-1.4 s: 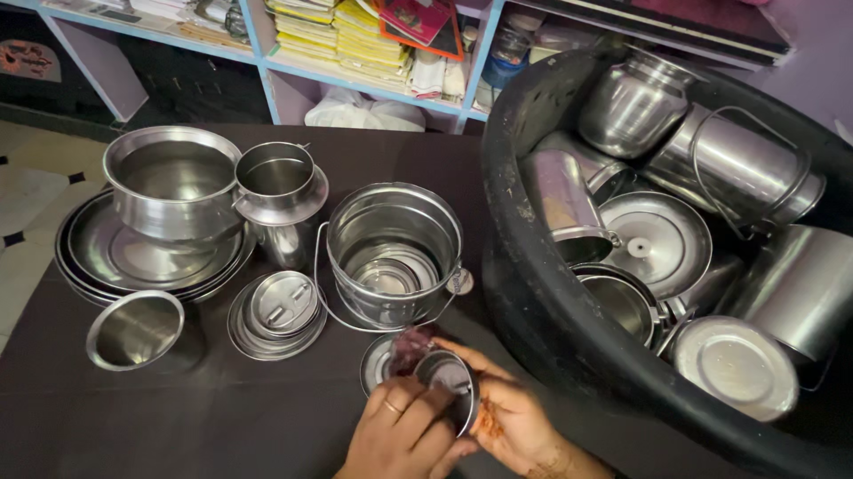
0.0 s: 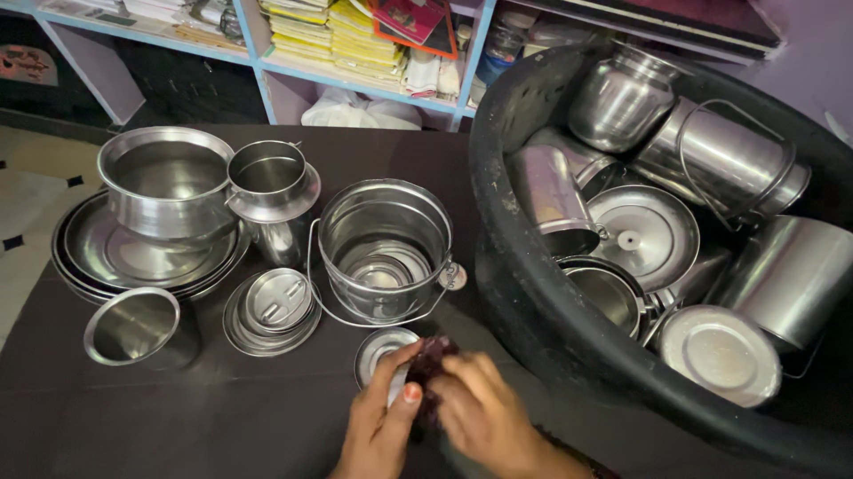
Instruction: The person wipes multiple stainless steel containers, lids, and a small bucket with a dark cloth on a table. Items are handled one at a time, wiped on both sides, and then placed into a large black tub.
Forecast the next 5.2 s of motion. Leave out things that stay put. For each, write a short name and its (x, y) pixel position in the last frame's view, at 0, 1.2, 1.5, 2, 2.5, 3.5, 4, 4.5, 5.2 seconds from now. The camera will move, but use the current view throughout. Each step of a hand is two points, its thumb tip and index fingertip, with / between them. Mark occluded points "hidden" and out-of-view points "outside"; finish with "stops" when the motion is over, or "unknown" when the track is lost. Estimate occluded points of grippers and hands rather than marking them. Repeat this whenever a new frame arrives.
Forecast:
dark maroon cloth: (431, 366) (440, 379) (435, 453) (439, 421) (456, 359) (406, 423) (441, 345) (386, 396) (420, 339)
small steel lid with clips: (403, 383) (396, 398) (407, 398) (409, 377) (424, 391) (428, 387) (422, 402) (384, 375) (312, 392)
left hand: (408, 384)/(416, 350) (364, 374)/(411, 341) (376, 369)/(411, 346) (384, 354)/(396, 331) (407, 362)/(407, 329) (423, 389)/(465, 387) (421, 398)/(434, 404) (407, 374)/(440, 366) (300, 394)/(300, 376)
right hand: (444, 403)/(435, 380) (426, 400)/(423, 354) (439, 415)/(409, 375) (434, 393)/(420, 386) (485, 353)/(454, 334) (462, 403)/(479, 387) (450, 396)/(455, 343) (412, 454)/(381, 444) (444, 379)/(424, 360)

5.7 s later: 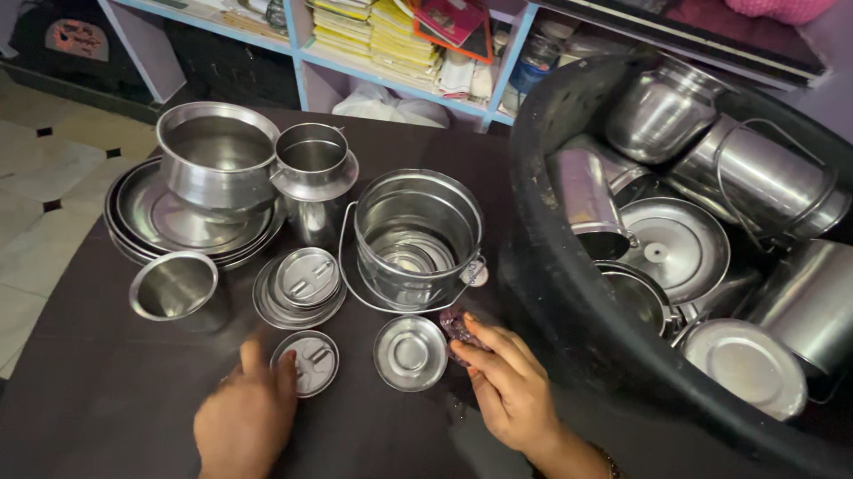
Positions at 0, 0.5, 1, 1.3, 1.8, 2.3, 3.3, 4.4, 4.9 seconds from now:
dark maroon cloth: (456, 329) (462, 328) (487, 322) (407, 364) (430, 357) (460, 330) (476, 376) (443, 351) (480, 385)
steel lid with ring indent: (411, 353) (421, 352) (437, 342) (458, 336) (446, 345) (435, 352) (439, 368) (435, 345) (437, 364)
left hand: (290, 362)/(259, 360) (403, 403)/(405, 389) (405, 327)/(415, 332) (404, 329)/(436, 351) (411, 355)/(443, 342) (382, 331)/(418, 328) (394, 333)/(420, 338) (379, 327)/(414, 323) (377, 334)/(395, 337)
right hand: (477, 365)/(462, 344) (481, 366)/(465, 345) (494, 359)/(492, 336) (420, 429)/(405, 394) (441, 401)/(434, 359) (460, 365)/(472, 317) (488, 360)/(469, 329) (451, 409)/(437, 394) (465, 392)/(460, 350)

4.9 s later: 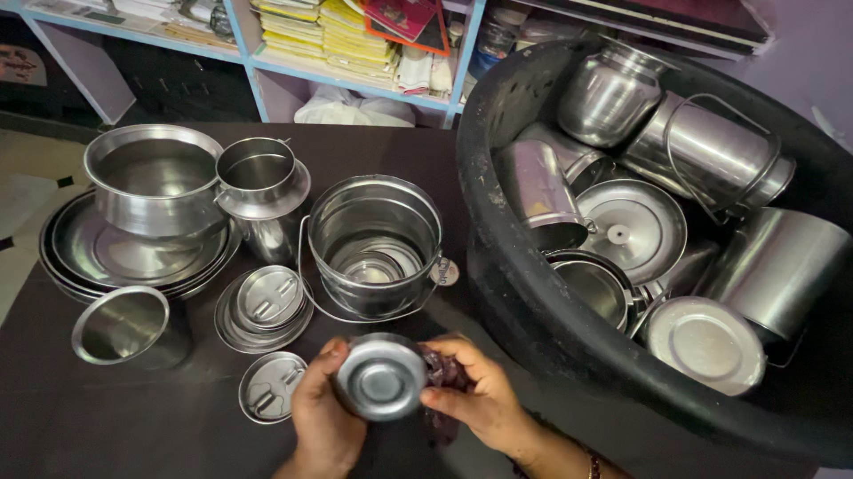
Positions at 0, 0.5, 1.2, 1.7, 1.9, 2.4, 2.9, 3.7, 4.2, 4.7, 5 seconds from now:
dark maroon cloth: (444, 386) (417, 406) (439, 359) (396, 379) (423, 370) (432, 361) (417, 399) (438, 417) (435, 390) hidden hidden
steel lid with ring indent: (381, 377) (385, 373) (387, 370) (401, 410) (408, 419) (382, 377) (359, 369) (401, 380) (359, 372) (347, 375) (374, 347)
left hand: (335, 346)/(355, 346) (400, 364)/(374, 320) (355, 326)/(401, 313) (382, 352)/(430, 349) (395, 356)/(436, 356) (332, 340)/(384, 318) (297, 343)/(353, 313) (354, 343)/(380, 342) (321, 337)/(326, 334) (304, 357)/(317, 348) (226, 389)/(230, 361)
right hand: (429, 395)/(422, 352) (401, 434)/(409, 393) (442, 368)/(468, 345) (411, 408)/(400, 389) (420, 383)/(429, 363) (443, 364)/(446, 343) (424, 384)/(416, 363) (447, 373)/(417, 353) (453, 377)/(443, 368) (389, 421)/(376, 393) (407, 392)/(404, 371)

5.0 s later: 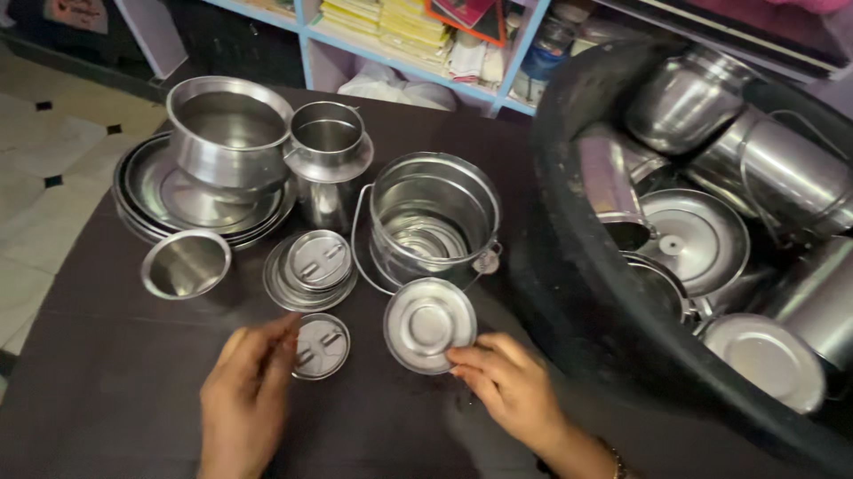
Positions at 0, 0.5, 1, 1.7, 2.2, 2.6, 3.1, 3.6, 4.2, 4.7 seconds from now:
dark maroon cloth: hidden hidden hidden (411, 356) (459, 302) hidden hidden hidden hidden (474, 320)
small steel lid with clips: (317, 346) (293, 347) (236, 345) (284, 350) stops
steel lid with ring indent: (429, 326) (389, 354) (295, 356) (276, 360) stops
small steel bucket with handle: (433, 224) (433, 224) (433, 224) (433, 224) (420, 231) (441, 254) (407, 291) (400, 290) (428, 271) (448, 247)
deep-rimmed round steel lid: hidden hidden hidden hidden hidden (426, 261) (407, 265) (403, 269) (460, 262) (462, 241)
left hand: (288, 345)/(293, 320) (281, 391)/(287, 371) (235, 389)/(237, 371) (296, 394)/(292, 361) (361, 391)/(362, 348) (388, 346)/(413, 302) (424, 314)/(422, 309) (423, 309)/(419, 304) (430, 240)/(442, 250) (435, 232)/(438, 228)
right hand: (456, 374)/(456, 353) (417, 394)/(413, 375) (332, 389)/(322, 373) (412, 358)/(401, 319) (448, 307)/(479, 241) (454, 335)/(462, 312) (443, 368)/(447, 345) (436, 373)/(436, 351) (451, 345)/(459, 327) (460, 321)/(473, 296)

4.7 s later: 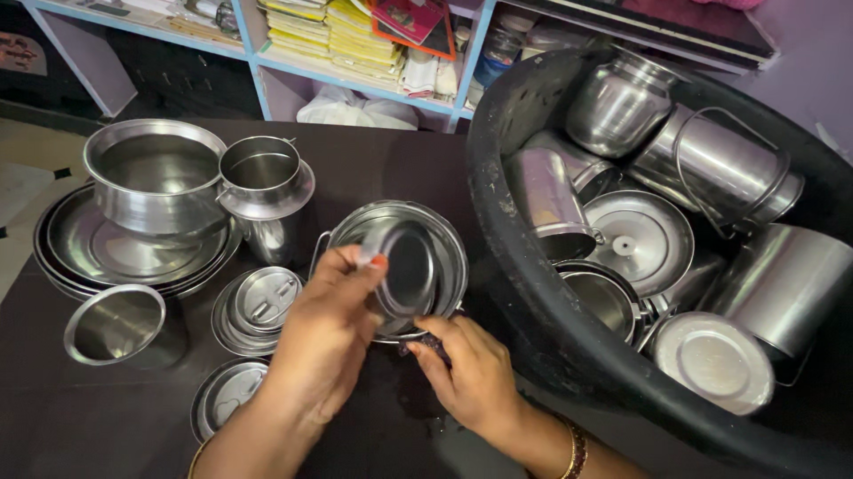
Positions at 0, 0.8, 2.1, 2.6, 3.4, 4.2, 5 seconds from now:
dark maroon cloth: (426, 346) (423, 330) (407, 370) (417, 355) (411, 346) (436, 387) (436, 376)
small steel bucket with handle: (396, 271) (390, 252) stops
deep-rimmed round steel lid: (401, 267) (412, 248) (392, 390) (406, 375) (389, 381) (390, 404) (408, 401)
left hand: (370, 262)/(377, 256) (413, 272)/(408, 254) (374, 371)/(406, 369) (399, 377)/(414, 382) (344, 351)/(379, 342) (348, 365)/(374, 368) (378, 367)/(416, 343)
right hand: (413, 348)/(423, 321) (412, 341)/(449, 273) (434, 379)/(418, 351) (436, 386)/(428, 338) (442, 391)/(418, 360) (428, 405)/(419, 364) (445, 405)/(442, 379)

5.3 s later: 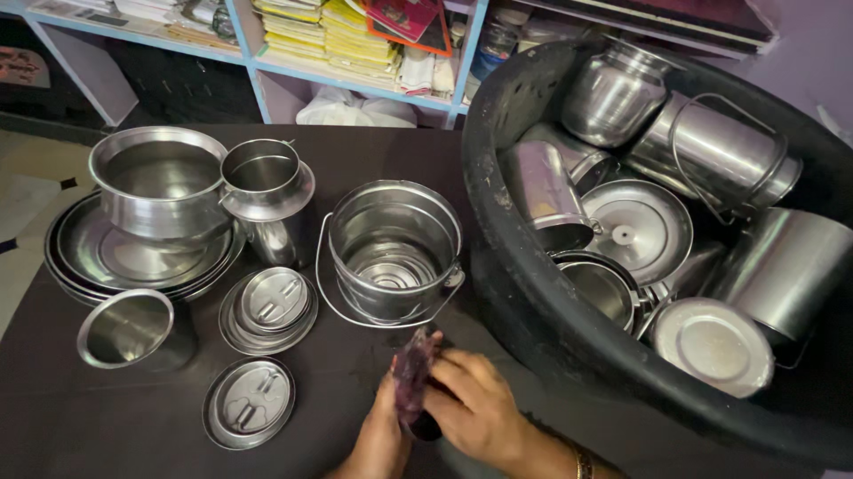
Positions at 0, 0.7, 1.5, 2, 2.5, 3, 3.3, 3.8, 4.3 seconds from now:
dark maroon cloth: (413, 373) (437, 402) (401, 423) (425, 382) (417, 377) (429, 421) (436, 431) (407, 378) (431, 368)
deep-rimmed round steel lid: (417, 415) (414, 380) (411, 379) (405, 392) (413, 405) (409, 385) (399, 369) (392, 406) (405, 388)
left hand: (395, 366)/(428, 342) (415, 405)/(410, 333) (382, 354)/(419, 337) (378, 349)/(421, 338) (388, 359)/(424, 347) (396, 380)/(410, 342) (406, 386)/(394, 330) (385, 364)/(396, 355) (389, 362)/(425, 357)
right hand: (431, 402)/(424, 390) (427, 412)/(423, 386) (432, 438)/(420, 438) (458, 405)/(442, 397) (434, 398)/(422, 377) (443, 414)/(435, 402) (452, 425)/(440, 410) (425, 427)/(401, 410) (436, 405)/(420, 395)

